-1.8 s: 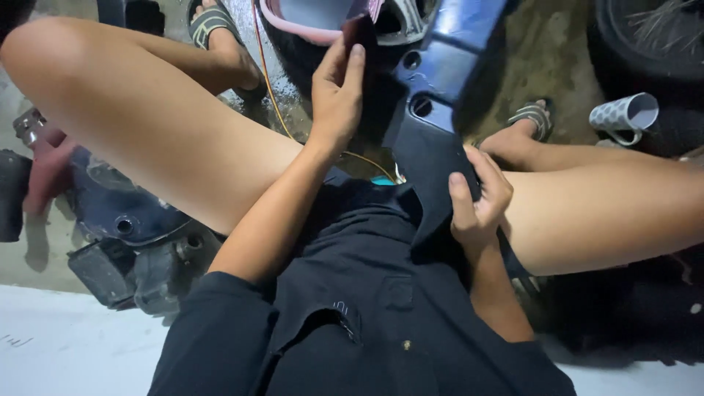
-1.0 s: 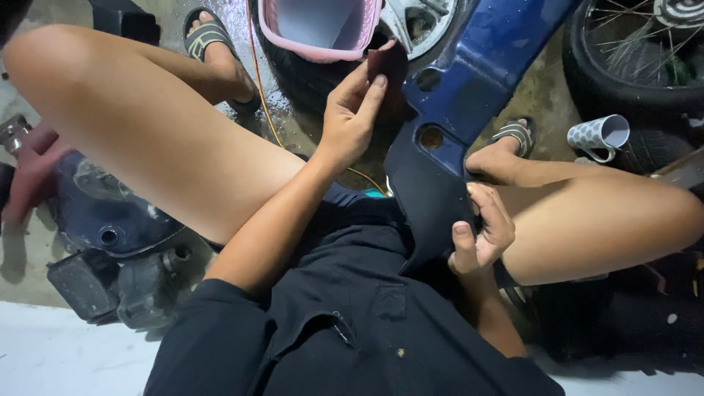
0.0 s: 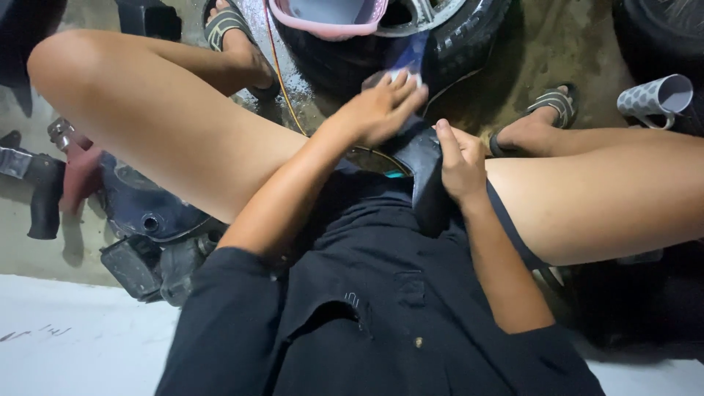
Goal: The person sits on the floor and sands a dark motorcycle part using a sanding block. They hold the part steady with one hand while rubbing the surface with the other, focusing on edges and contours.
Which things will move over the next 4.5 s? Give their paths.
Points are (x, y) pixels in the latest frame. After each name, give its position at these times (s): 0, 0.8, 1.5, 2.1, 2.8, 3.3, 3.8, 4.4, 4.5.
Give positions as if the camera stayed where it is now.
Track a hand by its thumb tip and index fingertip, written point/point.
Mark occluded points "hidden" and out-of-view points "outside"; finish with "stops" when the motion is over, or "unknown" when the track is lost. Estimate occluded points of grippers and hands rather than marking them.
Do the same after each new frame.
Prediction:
blue and black motorcycle fairing panel: (420, 136) (424, 140) (420, 135) (408, 127) (426, 141) (415, 136) (422, 142) (423, 137) (420, 135)
left hand: (424, 96)/(417, 78) (429, 111)/(416, 83) (437, 80)/(424, 71) unknown
right hand: (442, 121)/(428, 139) (456, 116)/(429, 128) (461, 111)/(429, 125) (463, 118)/(428, 132) (459, 115)/(432, 127) (454, 114)/(427, 128) (465, 111)/(430, 126) stops

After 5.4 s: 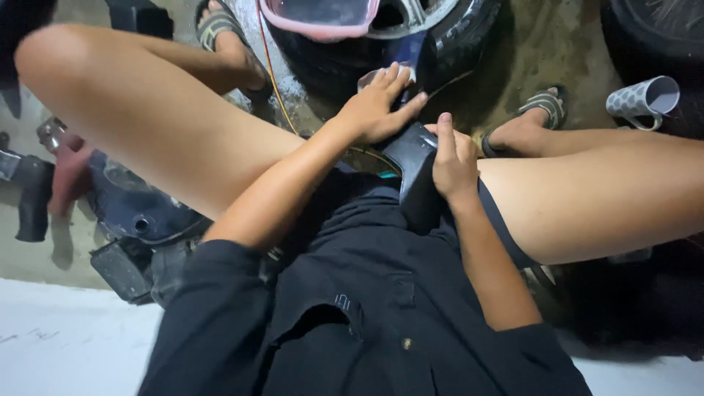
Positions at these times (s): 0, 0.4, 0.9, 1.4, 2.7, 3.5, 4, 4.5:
blue and black motorcycle fairing panel: (414, 137) (407, 136) (411, 137) (413, 140) (414, 140) (398, 131) (399, 129) (404, 129)
small piece of sandpaper: (383, 76) (386, 71) (385, 77) (379, 91) (398, 68) (384, 74) (394, 83) (399, 88)
left hand: (423, 101)/(407, 69) (421, 90)/(411, 64) (421, 100)/(409, 66) (415, 115)/(403, 82) (434, 92)/(422, 66) (371, 90)/(391, 71) (403, 91)/(392, 88) (410, 96)/(392, 97)

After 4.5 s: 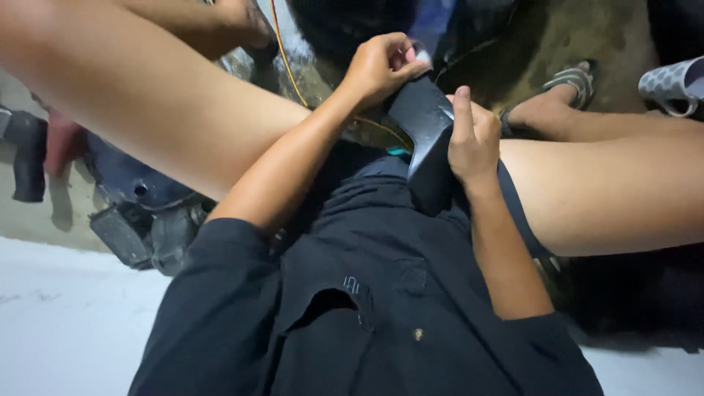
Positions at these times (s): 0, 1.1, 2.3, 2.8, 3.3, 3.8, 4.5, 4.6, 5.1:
small piece of sandpaper: (417, 55) (411, 51) (417, 49) (416, 40) (417, 58) (415, 36) (418, 31) (417, 37) (418, 61)
left hand: (428, 64)/(408, 65) (422, 53)/(408, 63) (426, 55)/(409, 68) (426, 41)/(411, 53) (423, 60)/(412, 70) (425, 38)/(409, 50) (429, 36)/(410, 47) (428, 42)/(410, 55) (428, 68)/(413, 71)
right hand: (464, 89)/(441, 102) (456, 89)/(466, 133) (454, 94)/(463, 135) (458, 94)/(437, 113) (464, 88)/(431, 107) stops

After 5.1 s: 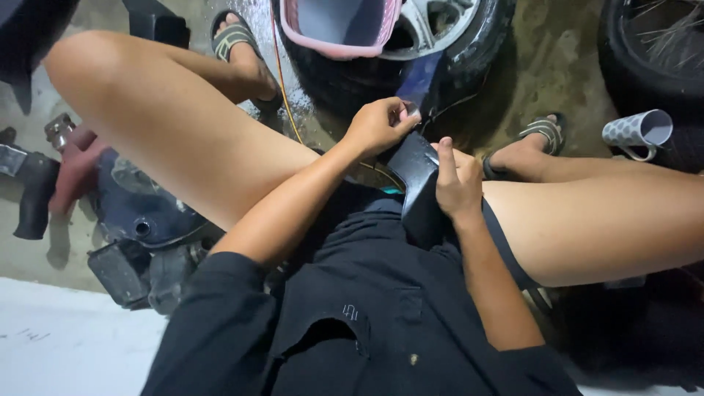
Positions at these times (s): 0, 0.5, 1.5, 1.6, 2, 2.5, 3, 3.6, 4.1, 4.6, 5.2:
small piece of sandpaper: (409, 112) (421, 89) (403, 101) (406, 116) (407, 97) (409, 108) (414, 92) (409, 100) (413, 92) (407, 85) (380, 111)
left hand: (418, 118)/(405, 121) (431, 96)/(414, 100) (412, 108)/(393, 110) (411, 121)/(396, 119) (415, 104)/(396, 105) (417, 117)/(399, 118) (421, 95)/(403, 102) (416, 108)/(400, 113) (420, 97)/(403, 102) (414, 91)/(401, 92) (426, 130)/(407, 103)
right hand: (446, 136)/(425, 147) (444, 139)/(429, 154) (457, 141)/(431, 147) (456, 140)/(431, 147) (448, 137)/(425, 153) (443, 136)/(430, 165) (444, 136)/(436, 169) (441, 138)/(445, 174) (445, 137)/(429, 148) (444, 139)/(429, 147) (446, 140)/(421, 150)

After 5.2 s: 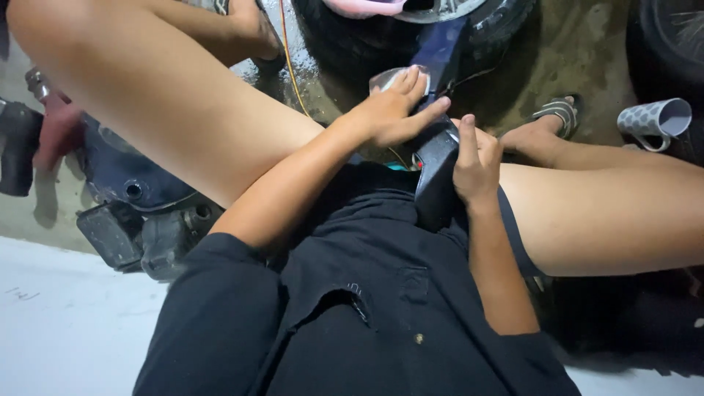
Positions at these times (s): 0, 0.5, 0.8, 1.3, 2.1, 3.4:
small piece of sandpaper: (396, 79) (394, 62) (395, 79) (389, 65) (395, 65) (404, 77)
left hand: (446, 104)/(425, 72) (448, 75)/(417, 49) (449, 100)/(419, 67) (447, 70)/(409, 50) (461, 84)/(420, 52) (461, 100)/(431, 72)
right hand: (469, 117)/(438, 126) (465, 116)/(447, 121) (458, 115)/(453, 150) (456, 114)/(449, 149) (466, 115)/(446, 129) (459, 114)/(454, 154)

